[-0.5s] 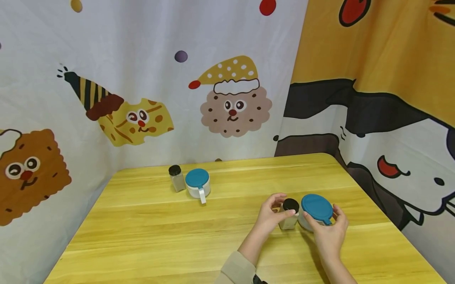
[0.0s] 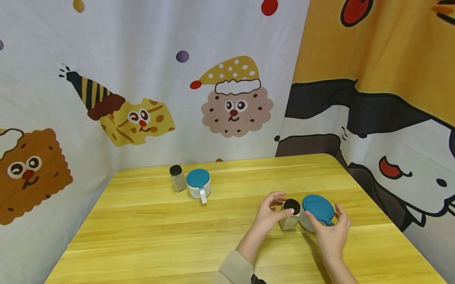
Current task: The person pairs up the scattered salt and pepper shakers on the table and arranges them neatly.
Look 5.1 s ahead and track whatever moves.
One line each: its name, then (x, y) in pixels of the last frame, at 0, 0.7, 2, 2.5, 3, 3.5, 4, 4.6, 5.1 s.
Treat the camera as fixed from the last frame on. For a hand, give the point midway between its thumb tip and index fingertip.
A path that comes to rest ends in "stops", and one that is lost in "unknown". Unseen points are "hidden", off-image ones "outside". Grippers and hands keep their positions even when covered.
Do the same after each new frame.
left hand: (292, 202) (287, 199) (269, 193) (261, 189) (249, 185) (239, 183) (229, 183) (215, 184) (205, 183)
right hand: (324, 208) (323, 205) (321, 192) (314, 187) (304, 185) (299, 183) (289, 181) (272, 181) (260, 182)

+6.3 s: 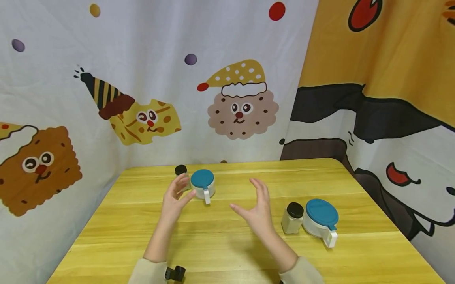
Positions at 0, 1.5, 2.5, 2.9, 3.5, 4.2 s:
left hand: (191, 183) (180, 178) (175, 172) (175, 170) stops
right hand: (241, 191) (231, 189) (224, 183) (223, 183) (217, 181) (213, 179)

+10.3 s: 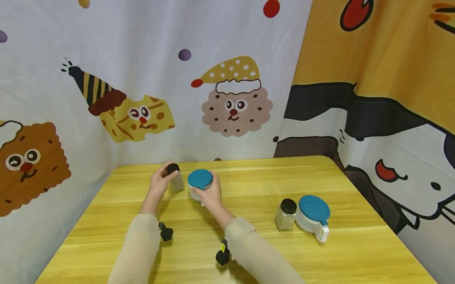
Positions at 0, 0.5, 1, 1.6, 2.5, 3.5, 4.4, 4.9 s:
glass shaker with black cap: (176, 177) (176, 177) (177, 177) (177, 178) (179, 184) (184, 192) (183, 195) (184, 198)
white seasoning jar with blue lid: (200, 185) (202, 184) (202, 184) (203, 185) (206, 188) (209, 190) (211, 194) (213, 196)
left hand: (175, 166) (176, 166) (177, 166) (177, 169) (179, 175) (183, 182) (183, 187) (184, 190)
right hand: (203, 179) (204, 178) (203, 179) (205, 179) (208, 183) (211, 186) (213, 190) (215, 192)

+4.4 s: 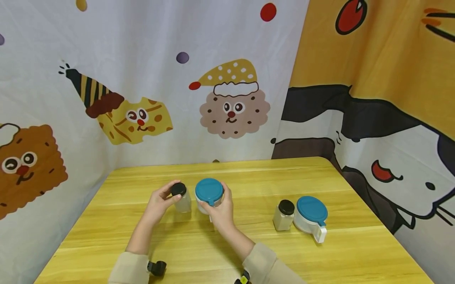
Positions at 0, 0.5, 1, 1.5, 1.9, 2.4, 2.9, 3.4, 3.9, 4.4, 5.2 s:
glass shaker with black cap: (181, 197) (182, 200) (183, 203) (185, 207) (185, 209) (186, 210) (187, 211) stops
white seasoning jar with blue lid: (210, 196) (211, 198) (213, 199) (215, 203) (216, 206) (217, 208) (216, 210) (216, 212) stops
left hand: (181, 189) (182, 192) (183, 195) (184, 198) (184, 201) (186, 202) (187, 203) stops
right hand: (212, 192) (213, 193) (215, 196) (216, 199) (218, 202) (218, 204) unknown

